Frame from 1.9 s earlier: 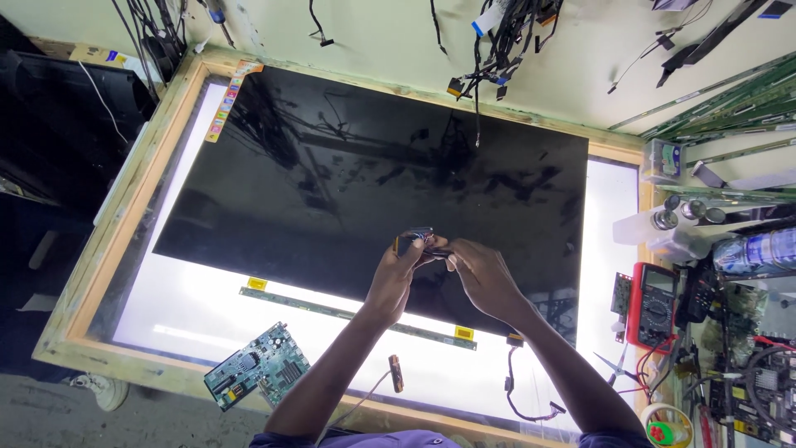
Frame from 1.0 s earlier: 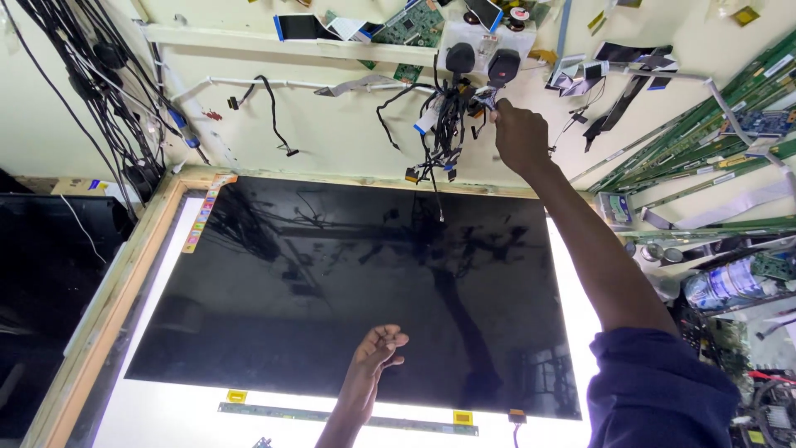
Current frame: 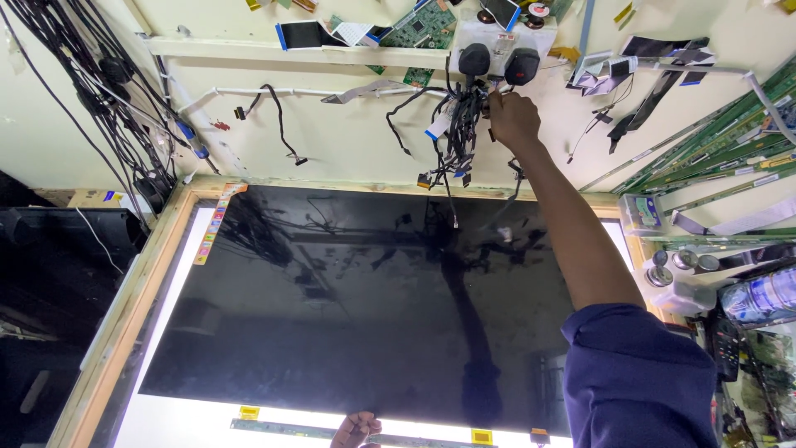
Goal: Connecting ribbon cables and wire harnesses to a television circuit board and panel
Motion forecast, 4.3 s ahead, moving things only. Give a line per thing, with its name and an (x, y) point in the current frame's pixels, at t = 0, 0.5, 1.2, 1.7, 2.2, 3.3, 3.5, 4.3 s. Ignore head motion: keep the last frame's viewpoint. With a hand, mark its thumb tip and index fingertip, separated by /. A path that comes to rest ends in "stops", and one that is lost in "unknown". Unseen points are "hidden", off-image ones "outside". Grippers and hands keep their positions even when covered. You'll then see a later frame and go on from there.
black wire harness bundle: (498, 115) (492, 123) (473, 137) (482, 142) (476, 143) hidden hidden hidden
black LVDS cable with yellow-striped connector: (540, 438) (540, 438) (540, 438) (540, 438) (540, 438) (540, 438) outside outside
left hand: (370, 443)/(373, 419) outside/(370, 427) (357, 441)/(366, 432) (359, 442)/(367, 438) outside/(361, 443) outside outside outside
right hand: (492, 89)/(498, 122) (494, 86)/(494, 106) (487, 83)/(485, 98) (492, 98)/(502, 92) (489, 87)/(507, 100) outside outside outside

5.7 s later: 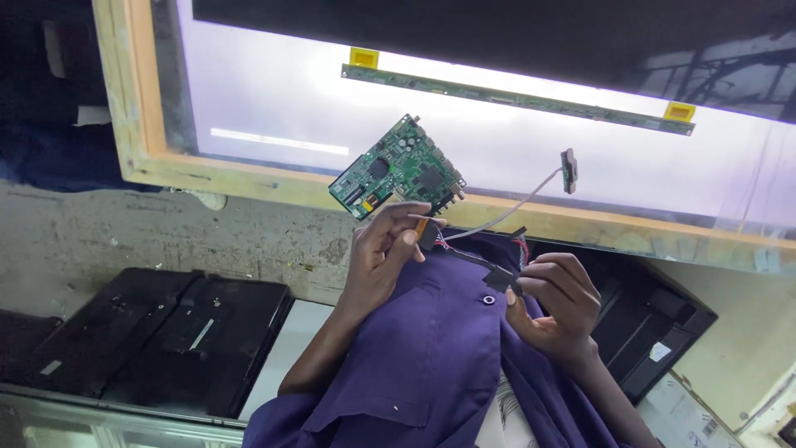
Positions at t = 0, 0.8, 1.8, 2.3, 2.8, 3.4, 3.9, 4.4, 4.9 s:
black LVDS cable with yellow-striped connector: (494, 273) (475, 257) (480, 269) (488, 258) (513, 282) (484, 252) (439, 244) (442, 229) (452, 223)
left hand: (411, 229)/(429, 205) (447, 254)/(445, 257) (456, 261)/(453, 251) (457, 250)/(452, 241) (424, 224)/(442, 205) (427, 244)/(436, 235) (422, 248)/(433, 242) stops
right hand: (507, 284)/(516, 288) (464, 263)/(461, 255) (467, 260)/(467, 263) (462, 256)/(464, 256) (565, 218)/(549, 215) (522, 200)/(524, 177) (436, 282)/(444, 234) (442, 255)/(437, 248) (444, 253)/(442, 249)

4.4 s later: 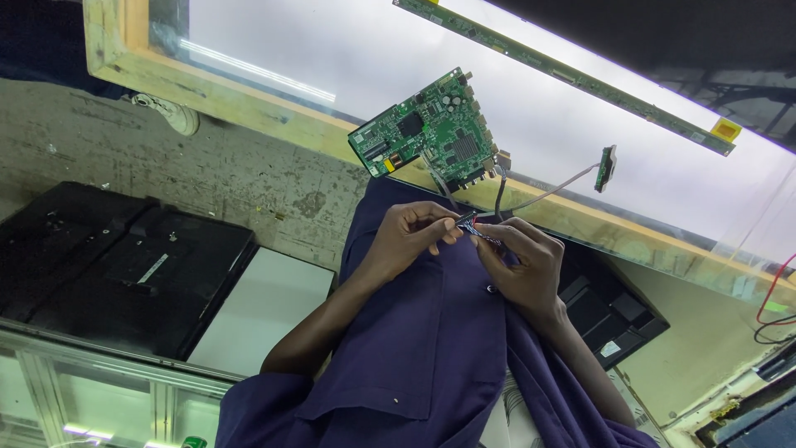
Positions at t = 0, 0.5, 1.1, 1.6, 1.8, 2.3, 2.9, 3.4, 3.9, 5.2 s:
black LVDS cable with yellow-striped connector: (499, 212) (510, 211) (516, 201) (515, 195) (513, 194) (515, 176) (513, 163) (511, 160) (511, 159) (511, 147)
left hand: (452, 224)/(461, 217) (456, 223)/(462, 220) (459, 217)/(460, 210) (464, 216)/(464, 207) (462, 210)/(463, 204) (456, 197)/(457, 191) (440, 203)/(450, 190) (439, 203)/(447, 191) (436, 202)/(445, 194) (435, 201)/(439, 199)
right hand: (472, 236)/(471, 228) (475, 235)/(476, 230) (477, 224)/(478, 218) (479, 219)/(480, 213) (478, 219)/(480, 212) (478, 197)/(473, 197) (471, 181)/(464, 177) (472, 180)/(462, 175) (471, 179)/(462, 177) (459, 178)/(462, 181)

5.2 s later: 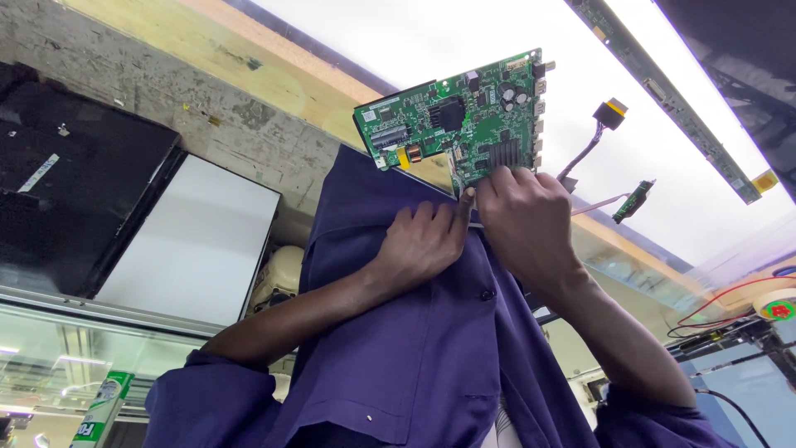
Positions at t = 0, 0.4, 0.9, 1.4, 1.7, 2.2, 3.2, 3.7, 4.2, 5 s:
black LVDS cable with yellow-striped connector: (567, 178) (559, 169) (566, 168) (568, 160) (556, 163) (558, 154) (558, 141) (563, 139) (598, 149) (608, 179)
left hand: (455, 221)/(458, 214) (460, 218)/(461, 210) (458, 229)/(456, 220) (462, 228)/(451, 229) (463, 225)/(450, 229) (460, 222)/(449, 223) (462, 203)/(473, 174) (464, 204)/(475, 176) (456, 223)/(475, 189) (691, 80)/(690, 83)
right hand: (489, 195)/(491, 198) (481, 192)/(491, 208) (488, 194)/(499, 201) (484, 191)/(496, 202) (481, 189)/(487, 198) (478, 182)/(486, 195) (491, 167)/(517, 176) (491, 162)/(528, 174) (556, 158)/(567, 173) (626, 135)/(633, 141)

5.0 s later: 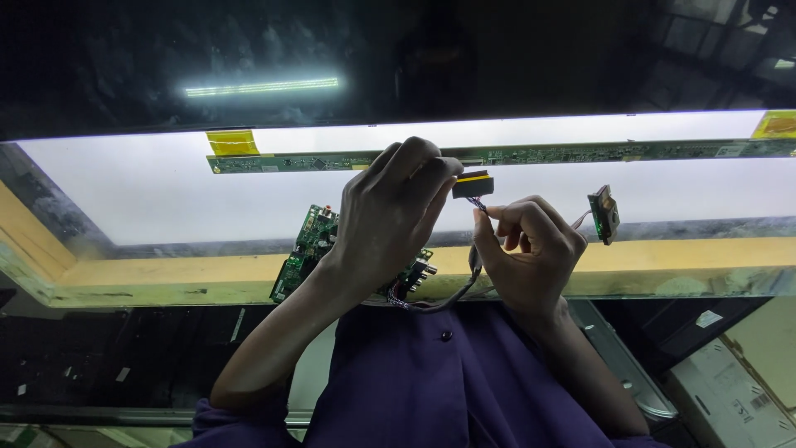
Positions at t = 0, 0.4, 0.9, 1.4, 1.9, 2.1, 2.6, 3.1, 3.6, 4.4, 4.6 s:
left hand: (450, 169)/(452, 173) (453, 159)/(451, 165) (447, 154)/(452, 155) (444, 154)/(453, 153) (442, 157)/(454, 151) (442, 158)/(452, 150) (442, 156)/(455, 150) (441, 156)/(454, 149) (443, 154)/(452, 151) (439, 154)/(449, 145) (437, 153)/(451, 146)
right hand: (479, 208)/(485, 213) (477, 204)/(483, 208) (471, 197)/(475, 200) (469, 198)/(476, 203) (473, 197)/(477, 202) (472, 197)/(476, 202) (469, 193)/(473, 200) (462, 186)/(473, 189) (462, 181)/(467, 185) stops

